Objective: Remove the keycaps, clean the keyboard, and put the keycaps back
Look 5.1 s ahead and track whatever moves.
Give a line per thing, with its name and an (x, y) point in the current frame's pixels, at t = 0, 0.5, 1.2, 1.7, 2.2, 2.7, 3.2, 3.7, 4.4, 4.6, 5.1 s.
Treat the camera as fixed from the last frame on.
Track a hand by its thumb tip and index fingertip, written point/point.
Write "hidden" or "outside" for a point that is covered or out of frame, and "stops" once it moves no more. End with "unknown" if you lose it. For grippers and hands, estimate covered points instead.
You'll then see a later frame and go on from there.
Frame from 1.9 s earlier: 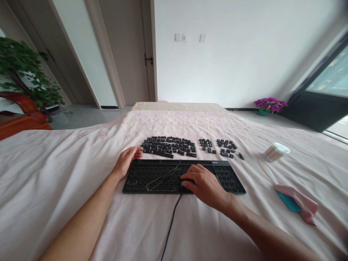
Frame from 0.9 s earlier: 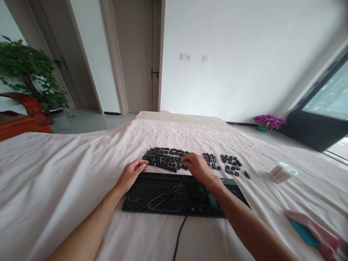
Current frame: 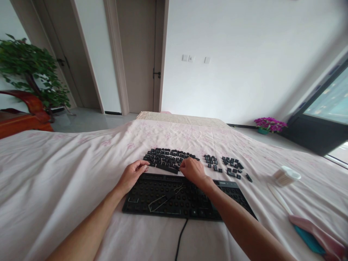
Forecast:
right hand: (185, 168)/(182, 169) (186, 171)/(185, 172) (184, 164)/(181, 164) (183, 163)/(180, 164) (183, 164)/(180, 164) (183, 164)/(181, 165) (184, 164)/(182, 165) (183, 159)/(181, 159) (180, 159)/(179, 159) (180, 159)/(180, 159) (193, 169)/(190, 169)

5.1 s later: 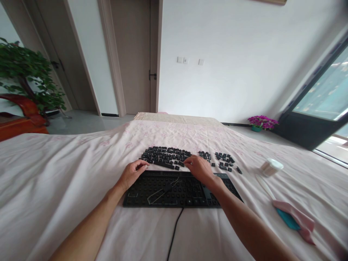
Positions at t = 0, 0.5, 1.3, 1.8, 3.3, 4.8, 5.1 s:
right hand: (187, 163)/(185, 164) (201, 161)/(200, 160) (196, 159)/(196, 157) (192, 158)/(191, 158) (177, 161)/(177, 160) (179, 159)/(178, 159) (182, 162)/(181, 161)

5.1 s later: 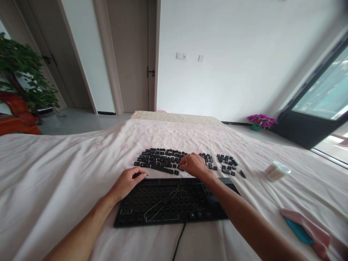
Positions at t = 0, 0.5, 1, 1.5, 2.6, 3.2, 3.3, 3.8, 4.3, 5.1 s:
wire keycap puller: (165, 201) (165, 201) (165, 201) (165, 201) (165, 201) (165, 201) (165, 201) (165, 201) (166, 203) (199, 192)
left hand: (146, 174)/(147, 176) (146, 174)/(147, 176) (146, 174)/(147, 176) (146, 174)/(147, 176) (146, 174)/(147, 176) (146, 174)/(147, 176) (146, 174)/(147, 176) (145, 174)/(146, 175) (143, 175)/(145, 176) (180, 202)/(185, 202)
right hand: (182, 166)/(180, 165) (183, 164)/(180, 164) (184, 166)/(183, 166) (190, 169)/(189, 168) (175, 171)/(174, 170) (175, 169)/(174, 169) (175, 170)/(174, 168) (168, 196)/(162, 191) (172, 202)/(166, 203) (201, 184)/(196, 184)

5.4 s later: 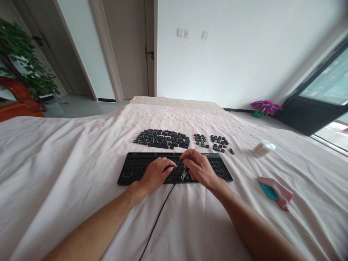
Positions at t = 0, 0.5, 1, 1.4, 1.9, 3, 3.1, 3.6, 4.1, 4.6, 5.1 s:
wire keycap puller: (189, 164) (188, 168) (189, 167) (193, 166) (197, 162) (182, 161) (185, 158) (187, 144) (186, 144) (196, 161) (197, 169)
small black keycap: hidden hidden hidden hidden (189, 174) (175, 165) (178, 162) (180, 146) (178, 146) stops
left hand: (172, 168)/(176, 168) (176, 177)/(180, 173) (185, 177)/(185, 178) (185, 176)/(183, 178) (180, 180)/(183, 176) (175, 161)/(175, 163) (174, 160)/(175, 162) (174, 163)/(177, 165) (174, 163)/(176, 164) (176, 166)/(179, 166) (177, 175)/(185, 173)
right hand: (187, 160)/(182, 159) (185, 165)/(180, 163) (181, 165)/(178, 167) (188, 160)/(184, 164) (203, 152)/(193, 156) (181, 164)/(180, 165) (183, 161)/(182, 162) (182, 145)/(182, 147) (179, 143)/(181, 146) (198, 147)/(190, 160) (193, 161)/(191, 174)

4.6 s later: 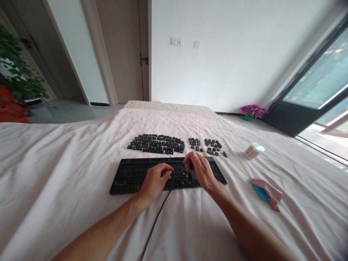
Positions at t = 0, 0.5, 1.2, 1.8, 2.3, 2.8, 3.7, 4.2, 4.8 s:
wire keycap puller: (191, 166) (192, 174) (190, 180) (193, 173) (188, 184) (182, 172) (183, 150) (185, 148) (200, 158)
small black keycap: hidden hidden hidden hidden (175, 176) (174, 169) (176, 152) stops
left hand: (171, 171)/(175, 171) (173, 181)/(181, 178) (183, 182)/(183, 183) (186, 183)/(185, 182) (179, 179)/(180, 172) (176, 173)/(171, 160) (170, 173)/(176, 171) (178, 182)/(186, 184) (175, 178)/(183, 178)
right hand: (192, 152)/(185, 164) (188, 166)/(186, 179) (177, 180)/(178, 185) (192, 162)/(189, 179) (179, 182)/(174, 179) (177, 168)/(175, 169) (178, 150)/(178, 151) (181, 146)/(182, 150) (201, 146)/(193, 157)

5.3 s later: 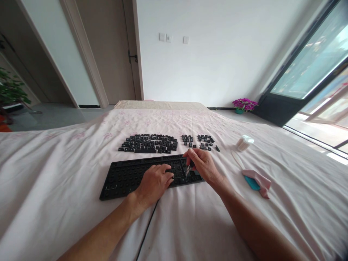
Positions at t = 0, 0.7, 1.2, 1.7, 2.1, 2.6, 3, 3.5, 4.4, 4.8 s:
wire keycap puller: (191, 165) (185, 173) (186, 175) (186, 172) (189, 170) (191, 162) (185, 161) (184, 149) (188, 147) hidden
small black keycap: hidden hidden hidden hidden hidden (193, 175) (178, 170) (176, 151) stops
left hand: (170, 179)/(175, 178) (178, 184)/(182, 178) (184, 179)/(183, 180) (185, 179)/(184, 179) (184, 177)/(184, 179) (182, 181)/(184, 178) (177, 168)/(178, 168) (162, 152)/(162, 148) (120, 140)/(122, 138) (112, 162)/(112, 157)
right hand: (189, 150)/(184, 158) (180, 167)/(179, 175) (181, 172)/(182, 177) (181, 169)/(186, 177) (184, 159)/(185, 173) (187, 149)/(184, 162) (180, 164)/(181, 166) (179, 152)/(178, 152) (181, 146)/(183, 148) (209, 152)/(211, 148)

